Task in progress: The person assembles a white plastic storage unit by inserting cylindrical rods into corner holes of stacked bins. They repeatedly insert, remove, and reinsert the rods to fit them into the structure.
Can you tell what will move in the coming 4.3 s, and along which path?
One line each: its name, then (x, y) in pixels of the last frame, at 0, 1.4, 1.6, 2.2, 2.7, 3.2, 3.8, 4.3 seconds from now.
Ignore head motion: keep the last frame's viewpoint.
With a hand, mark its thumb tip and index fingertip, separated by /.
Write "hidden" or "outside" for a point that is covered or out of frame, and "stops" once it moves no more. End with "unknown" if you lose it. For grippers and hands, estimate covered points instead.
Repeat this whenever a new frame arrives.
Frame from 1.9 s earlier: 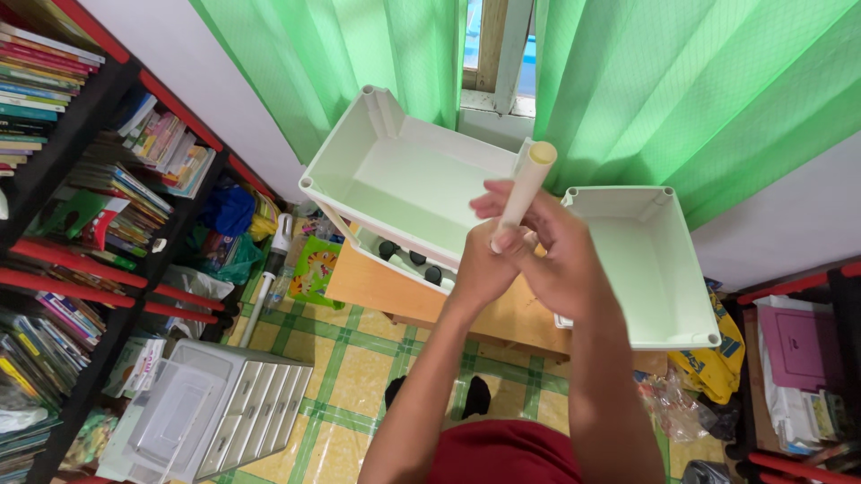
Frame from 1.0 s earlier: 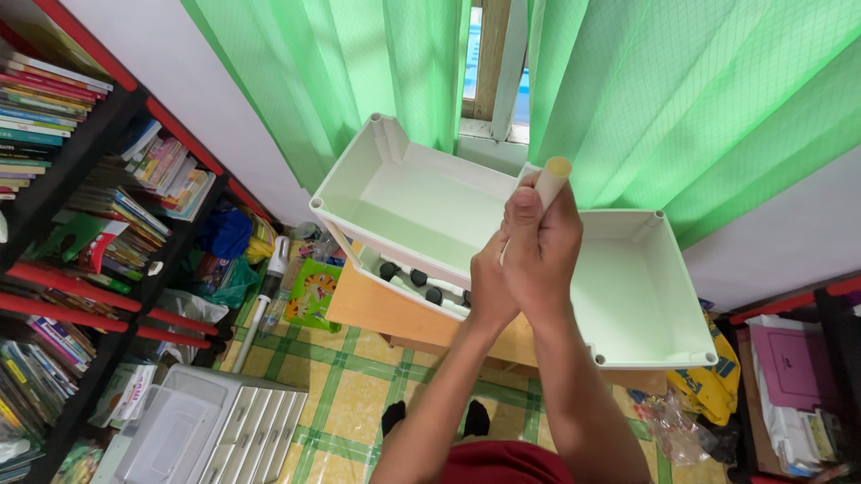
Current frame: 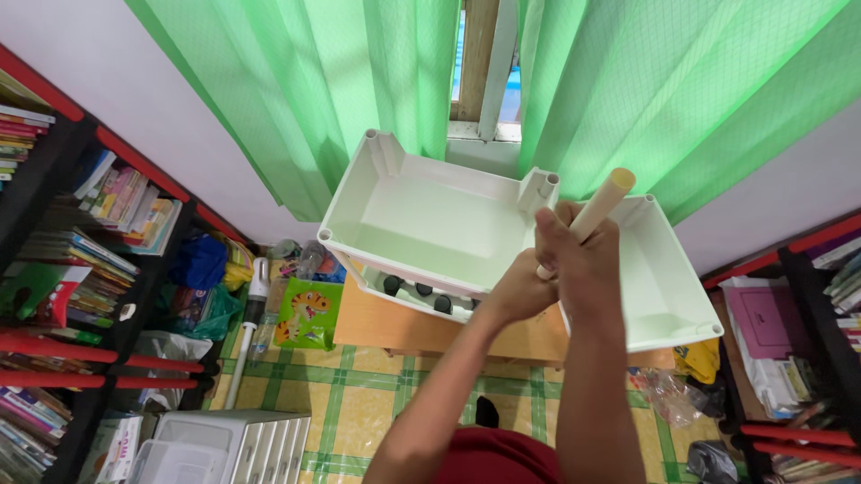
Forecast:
white plastic rod: (583, 226) (605, 241) (603, 236) (593, 244) (590, 239) (578, 238) (588, 245) (581, 239)
right hand: (549, 207)/(560, 249) (566, 215)/(560, 254) (557, 220)/(565, 256) (562, 211)/(554, 256) (559, 214)/(549, 257) (538, 218)/(547, 260) (550, 219)/(550, 264) (544, 221)/(545, 263)

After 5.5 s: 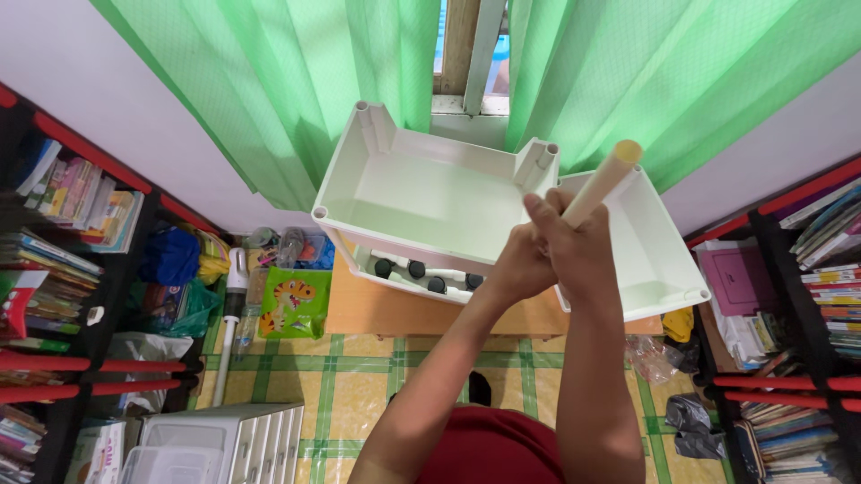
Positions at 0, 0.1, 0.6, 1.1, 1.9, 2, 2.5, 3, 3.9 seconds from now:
white stacked-bin storage unit: (437, 195) (434, 197) (433, 201) (439, 201) (439, 204) (440, 208) (443, 208) (449, 212) (474, 212)
left hand: (575, 253)/(569, 243) (573, 251)/(567, 241) (570, 247)/(564, 238) (565, 242)/(560, 230) (560, 243)/(556, 238) (561, 243)/(557, 234) (560, 236)/(559, 230) (562, 245)/(561, 233) (577, 241)/(569, 226)
right hand: (531, 198)/(548, 235) (528, 201)/(554, 237) (529, 207)/(557, 237) (552, 182)/(576, 223) (549, 178)/(569, 213) (555, 176)/(572, 213) (560, 182)/(577, 211) (567, 173)/(584, 212) (567, 192)/(588, 224)

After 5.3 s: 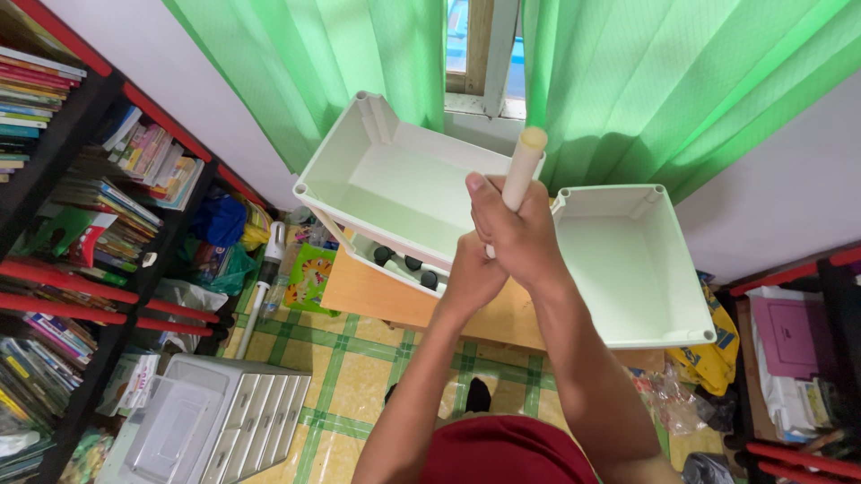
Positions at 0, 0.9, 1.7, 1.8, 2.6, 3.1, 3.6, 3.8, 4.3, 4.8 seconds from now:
white plastic rod: (513, 195) (521, 196) (497, 199) (499, 203) (485, 198) (490, 191) (490, 198) (504, 206) (508, 203) (513, 205)
white stacked-bin storage unit: (412, 194) (408, 190) (394, 191) (391, 193) (384, 187) (387, 187) (386, 188) (390, 187) (390, 190) (400, 185)
left hand: (515, 246)/(520, 241) (515, 242)/(519, 230) (514, 260)/(517, 241) (512, 256)/(516, 239) (506, 257)/(513, 237) (511, 259)/(512, 242) (510, 263)/(512, 245) (505, 254)/(509, 237) (508, 255)/(516, 236) (511, 248)/(511, 234)
right hand: (474, 184)/(497, 225) (491, 172)/(489, 211) (453, 189)/(473, 229) (466, 182)/(473, 225) (455, 181)/(468, 223) (454, 178)/(463, 220) (451, 186)/(464, 227) (477, 176)/(466, 218) (484, 173)/(476, 220) (486, 174)/(477, 213)

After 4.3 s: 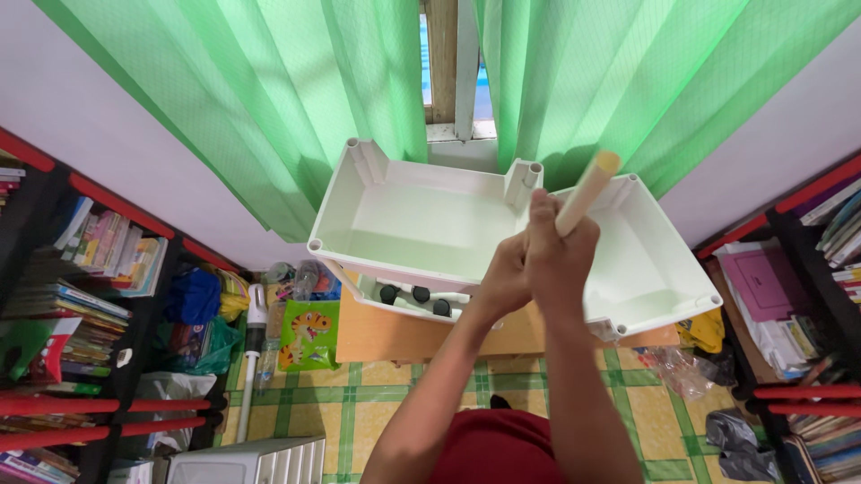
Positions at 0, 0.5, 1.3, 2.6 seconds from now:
white plastic rod: (566, 218) (573, 219) (576, 200) (721, 231)
white stacked-bin storage unit: (425, 227) (434, 220) (432, 227) (462, 214)
right hand: (537, 195)/(537, 239) (540, 196)/(537, 233) (534, 203)/(549, 239) (700, 207)/(694, 234)

